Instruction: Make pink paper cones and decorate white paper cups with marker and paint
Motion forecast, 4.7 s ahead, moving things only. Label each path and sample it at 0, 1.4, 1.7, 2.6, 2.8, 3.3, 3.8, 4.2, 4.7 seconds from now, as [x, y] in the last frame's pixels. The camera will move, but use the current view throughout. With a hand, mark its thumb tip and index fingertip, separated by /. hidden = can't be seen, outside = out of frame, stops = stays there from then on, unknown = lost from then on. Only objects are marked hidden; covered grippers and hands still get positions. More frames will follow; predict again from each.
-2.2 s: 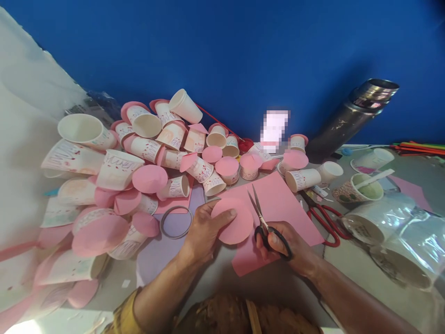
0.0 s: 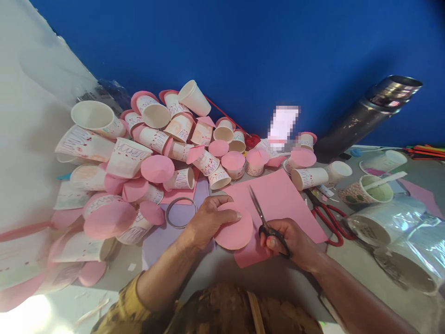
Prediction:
pink paper circle: [233, 226] [257, 209] [253, 206] [263, 222] [262, 224] [259, 230] [240, 200] [253, 205] [261, 219]
small black-handled scissors: [266, 226] [288, 209] [287, 211] [284, 250] [284, 249] [271, 226] [263, 211] [264, 221] [260, 211]
left hand: [245, 215]/[235, 214] [264, 219]/[263, 209] [259, 214]/[259, 208] [264, 235]/[270, 227] [265, 232]/[268, 228] [258, 234]/[263, 240] [248, 209]/[248, 198] [256, 212]/[255, 206] [255, 220]/[255, 214]
right hand: [264, 241]/[265, 248] [268, 214]/[282, 226] [268, 216]/[272, 227] [260, 257]/[271, 250] [261, 261]/[267, 248] [265, 247]/[261, 255] [266, 221]/[269, 228] [268, 215]/[265, 216] [276, 220]/[266, 221]

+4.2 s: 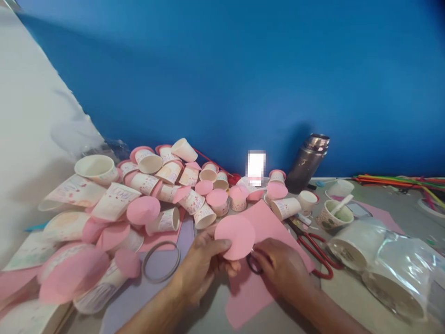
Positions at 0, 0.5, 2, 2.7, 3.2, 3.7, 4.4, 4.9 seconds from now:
pink paper circle: [235, 237] [247, 254] [248, 256] [248, 260] [248, 262] [248, 264] [251, 255] [250, 255]
small black-handled scissors: [252, 260] [243, 243] stops
left hand: [237, 243]/[238, 239] [239, 255]/[240, 249] [248, 258]/[239, 250] [248, 257]/[247, 265] [247, 259]/[245, 266] [253, 267]/[247, 279] [249, 263]/[244, 270] [245, 262]/[243, 276]
right hand: [256, 253]/[254, 256] [261, 254]/[252, 256] [253, 259]/[256, 251] [253, 261]/[253, 251] [254, 260]/[268, 273] [253, 262]/[267, 276] [254, 256]/[258, 272] [252, 257]/[258, 272]

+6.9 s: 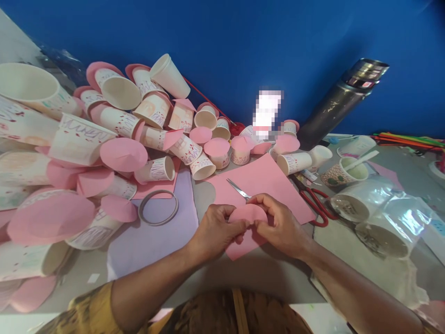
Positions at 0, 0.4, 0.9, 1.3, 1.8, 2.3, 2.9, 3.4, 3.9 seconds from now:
pink paper circle: [248, 215] [246, 212] [249, 206] [248, 208] [217, 178] [216, 175] [215, 176] [219, 178] [222, 181]
small black-handled scissors: [246, 196] [246, 196] [246, 196] [246, 196] [250, 201] [251, 198] [252, 210] [250, 218] [250, 217]
left hand: [249, 222]/[244, 234] [247, 218]/[243, 231] [248, 205]/[246, 212] [247, 207]/[241, 215] [220, 180]/[216, 190] [214, 172]/[210, 185] [205, 174]/[199, 188] [210, 177]/[203, 190] [217, 178]/[208, 192]
right hand: [257, 224]/[247, 205] [261, 219]/[248, 201] [264, 207]/[258, 210] [266, 207]/[260, 210] [255, 206]/[259, 207] [257, 205]/[259, 207] [246, 228]/[254, 228] [246, 235]/[257, 234] [243, 231]/[255, 235]

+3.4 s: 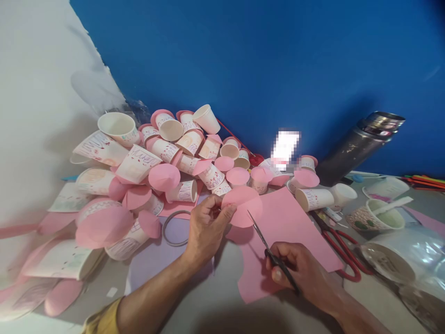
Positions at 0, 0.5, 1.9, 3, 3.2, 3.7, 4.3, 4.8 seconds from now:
small black-handled scissors: [270, 253] [270, 252] [270, 254] [271, 256] [271, 257] [271, 253] [270, 241] [270, 234]
left hand: [234, 204]/[226, 216] [241, 207]/[230, 219] [245, 207]/[243, 217] [245, 210]/[245, 220] [245, 212]/[243, 226] [243, 214]/[244, 222] [248, 217]/[242, 211] [251, 226]/[246, 219]
right hand: [265, 272]/[276, 274] [262, 267]/[274, 275] [261, 271]/[280, 277] [262, 273]/[285, 278] [262, 274]/[285, 277] [263, 264]/[282, 271] [280, 251]/[275, 235] [279, 245]/[278, 238]

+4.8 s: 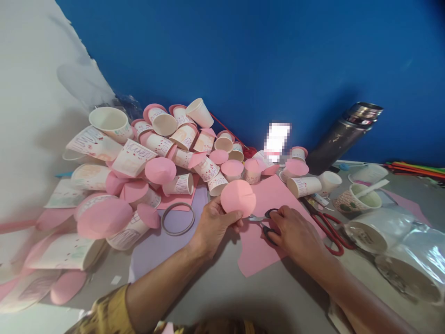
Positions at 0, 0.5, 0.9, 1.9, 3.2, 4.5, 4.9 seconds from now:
pink paper circle: [238, 199] [240, 204] [239, 204] [256, 225] [254, 239] [257, 238] [259, 230]
small black-handled scissors: [264, 221] [266, 226] [265, 226] [273, 228] stops
left hand: [245, 212]/[240, 207] [249, 216]/[244, 211] [250, 216]/[242, 211] [255, 216]/[248, 222] [255, 226]/[243, 229] [255, 225]/[245, 230] [256, 220]/[252, 214]
right hand: [272, 230]/[271, 224] [274, 233]/[276, 229] [277, 233]/[273, 230] [264, 217]/[269, 227] [259, 228]/[263, 233] [261, 225]/[268, 236] [266, 218]/[268, 230]

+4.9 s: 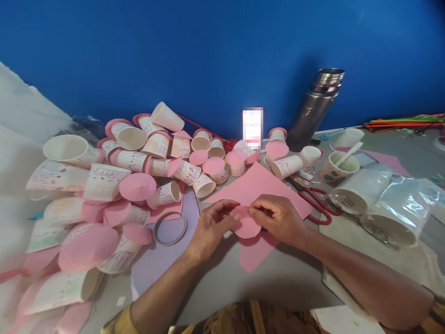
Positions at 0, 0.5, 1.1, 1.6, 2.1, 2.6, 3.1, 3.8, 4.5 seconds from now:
pink paper circle: [245, 222] [244, 227] [249, 228] [245, 226] [238, 215] [238, 217] [236, 215] [239, 215] [241, 219]
white glue stick: hidden hidden hidden hidden hidden hidden [301, 167] [260, 203] [254, 208]
left hand: [240, 214]/[238, 208] [242, 215]/[237, 221] [246, 222]/[243, 227] [245, 221]/[240, 231] [239, 211]/[234, 222] [238, 213]/[233, 223] [238, 210]/[233, 222] [240, 214]/[238, 218] [235, 212]/[236, 215]
right hand: [251, 209]/[255, 220] [248, 215]/[252, 223] [247, 217]/[244, 201] [254, 206]/[251, 197] [315, 168]/[309, 171] [304, 171]/[305, 172] [308, 170]/[309, 168] [262, 203]/[256, 203] [258, 209]/[248, 207]

